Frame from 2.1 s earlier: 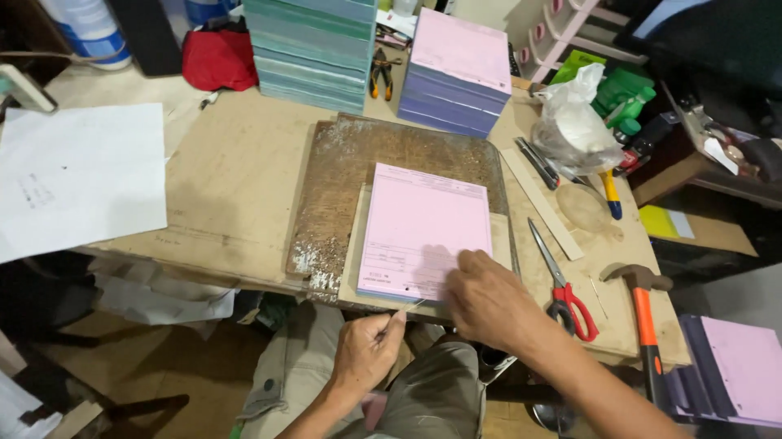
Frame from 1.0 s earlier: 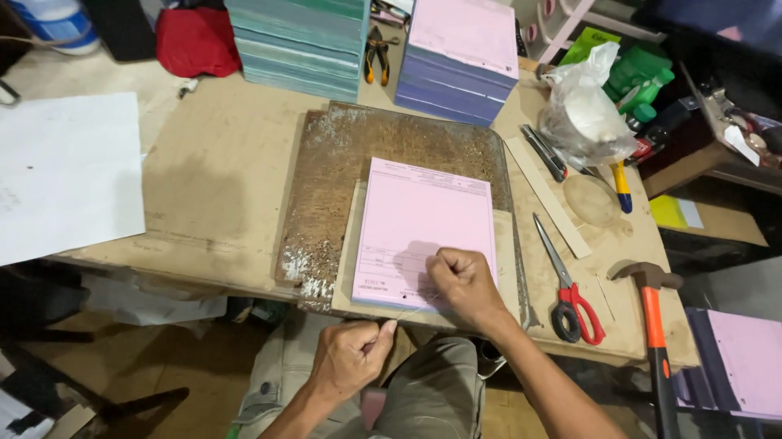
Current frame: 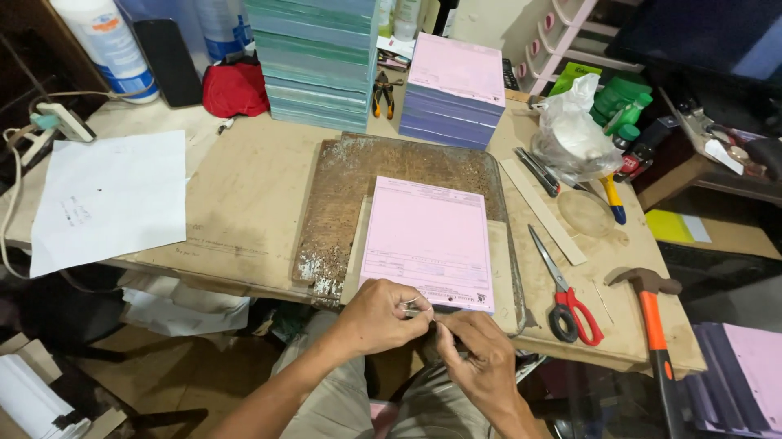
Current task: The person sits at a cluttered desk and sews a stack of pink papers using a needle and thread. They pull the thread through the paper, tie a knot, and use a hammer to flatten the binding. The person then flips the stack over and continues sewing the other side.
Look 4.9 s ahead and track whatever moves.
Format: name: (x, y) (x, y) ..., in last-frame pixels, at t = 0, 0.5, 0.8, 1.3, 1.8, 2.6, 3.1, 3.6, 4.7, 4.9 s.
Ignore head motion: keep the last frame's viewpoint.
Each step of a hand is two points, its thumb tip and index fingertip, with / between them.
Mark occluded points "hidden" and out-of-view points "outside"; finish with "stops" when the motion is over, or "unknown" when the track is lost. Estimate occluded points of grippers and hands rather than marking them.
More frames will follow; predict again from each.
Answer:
thin white thread: (418, 307) (435, 281) (431, 279) (428, 297) (425, 294) (422, 283) (417, 292) (415, 293) (429, 306) (433, 290)
left hand: (429, 316)/(430, 320) (419, 287)/(431, 275) (416, 291)/(426, 275) (422, 259)/(400, 276) (398, 266)/(393, 283) (408, 262)/(396, 280) (386, 277)/(379, 304) (378, 276)/(374, 300) (429, 304)/(421, 315) (431, 287)/(431, 284)
right hand: (440, 326)/(436, 316) (448, 298)/(449, 269) (441, 292)/(431, 283) (451, 328)/(439, 344) (445, 302)/(448, 326) (438, 294)/(440, 317) (435, 286)/(454, 303) (437, 285)/(451, 302) (452, 337)/(451, 323) (468, 316)/(467, 287)

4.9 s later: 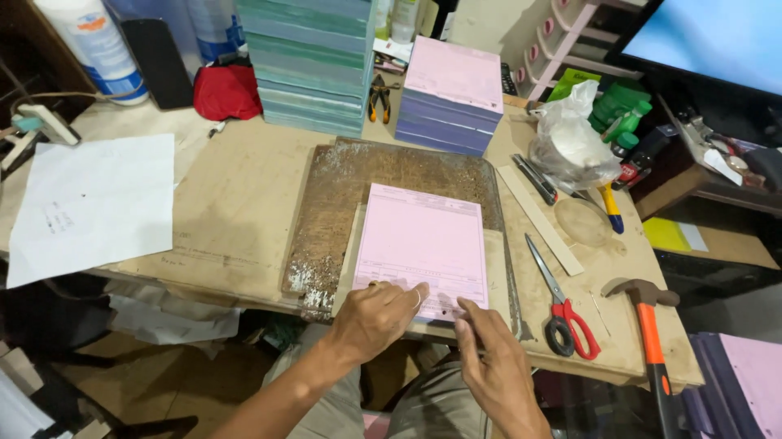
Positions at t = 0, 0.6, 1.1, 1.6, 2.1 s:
thin white thread: (423, 300) (426, 322) (422, 312) stops
left hand: (421, 297)/(421, 294) (392, 294)/(376, 299) (399, 267)/(392, 284) stops
right hand: (459, 327)/(458, 297) (462, 355)/(456, 357) (439, 330)/(429, 347) (433, 333)/(431, 351) (430, 327)/(434, 347)

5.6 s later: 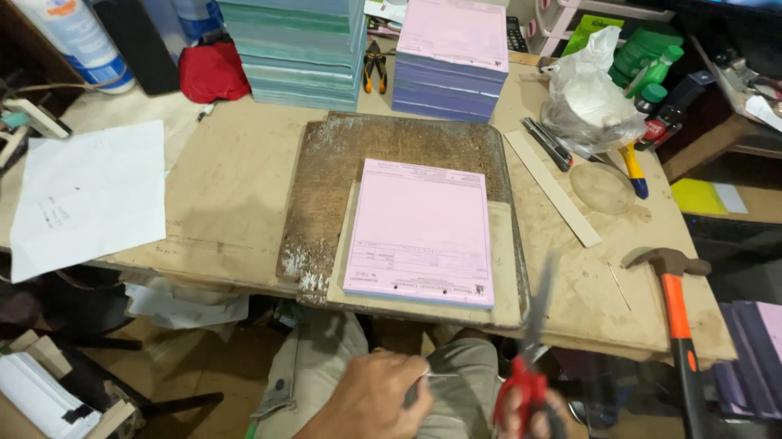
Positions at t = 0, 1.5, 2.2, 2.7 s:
pink paper stack with punched holes: (420, 230) (420, 230) (450, 243) (507, 396)
red and black scissors: (528, 363) (573, 276) stops
left hand: (422, 378)/(421, 373) (363, 276)/(349, 236) (422, 243)/(460, 179) (419, 392)/(433, 356)
right hand: (539, 420)/(526, 388) (492, 236)/(483, 248) (484, 262)/(481, 227) (613, 276)/(522, 248)

